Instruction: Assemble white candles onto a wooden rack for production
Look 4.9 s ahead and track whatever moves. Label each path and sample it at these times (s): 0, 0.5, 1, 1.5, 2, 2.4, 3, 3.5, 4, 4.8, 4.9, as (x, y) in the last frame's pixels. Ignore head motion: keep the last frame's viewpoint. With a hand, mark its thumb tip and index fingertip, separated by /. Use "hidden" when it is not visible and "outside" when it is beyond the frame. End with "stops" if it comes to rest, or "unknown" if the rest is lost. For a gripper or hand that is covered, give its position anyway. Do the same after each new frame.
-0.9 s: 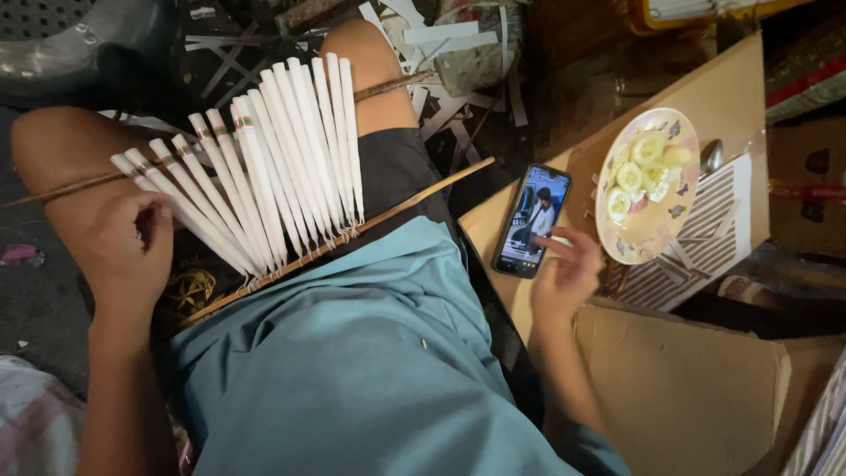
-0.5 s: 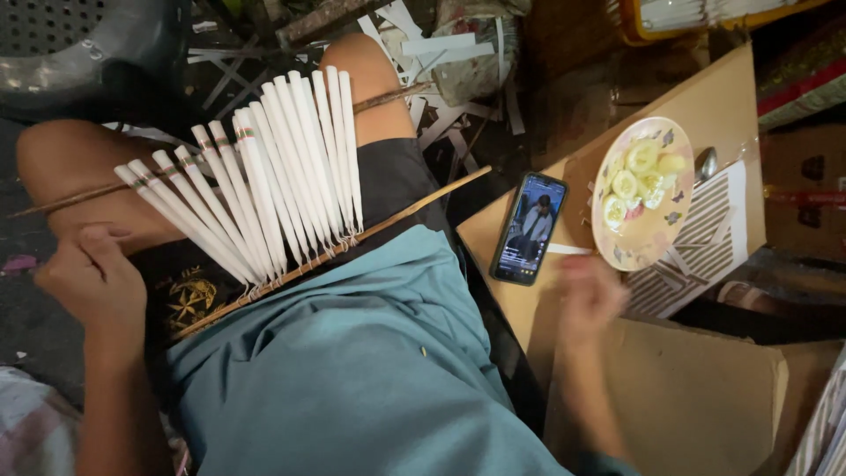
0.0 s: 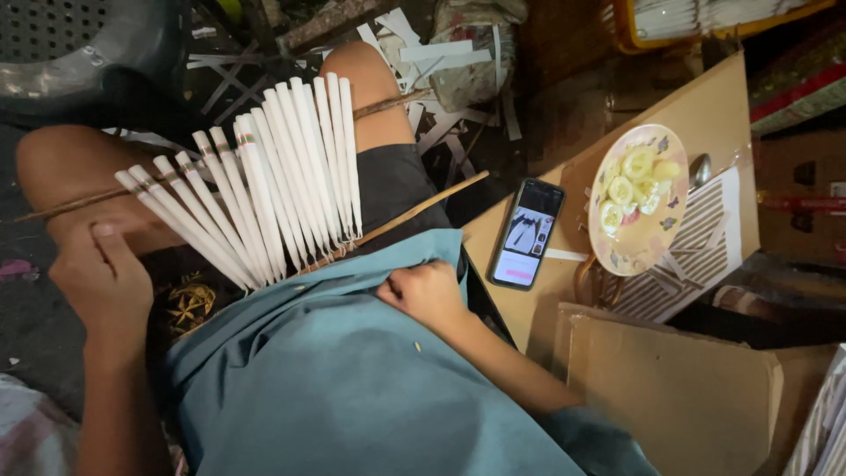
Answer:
left hand: (98, 226)/(104, 250) (110, 227)/(123, 228) (115, 232)/(134, 218) (115, 232)/(134, 221) (116, 233)/(140, 220) (115, 231)/(138, 218) (114, 230)/(137, 220) (112, 229)/(128, 222) (118, 232)/(137, 214) (113, 232)/(127, 218) (111, 230)/(127, 217)
right hand: (393, 279)/(407, 296) (438, 266)/(436, 263) (545, 277)/(533, 258) (542, 274)/(540, 247) (542, 276)/(532, 245) (541, 274)/(533, 243) (538, 268)/(546, 226) (550, 255)/(568, 225) (539, 257)/(545, 233) (543, 257)/(542, 242) (541, 257)/(541, 242)

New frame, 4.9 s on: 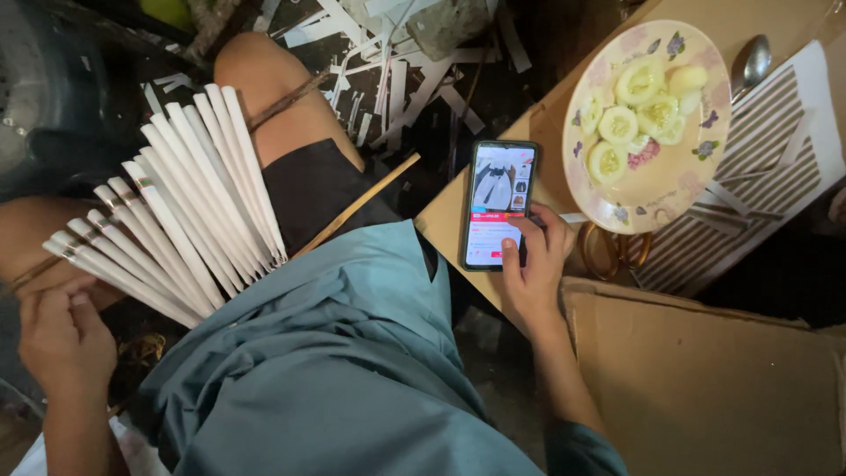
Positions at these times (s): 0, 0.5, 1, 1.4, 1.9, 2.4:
left hand: (72, 295)/(86, 279) (73, 295)/(86, 277) (74, 296)/(85, 281) (48, 292)/(55, 296) outside/(1, 229) outside
right hand: (510, 240)/(511, 220) (509, 238)/(510, 219) (509, 239)/(512, 218) (521, 234)/(544, 200) (116, 196)/(157, 166) (217, 33)/(244, 22)

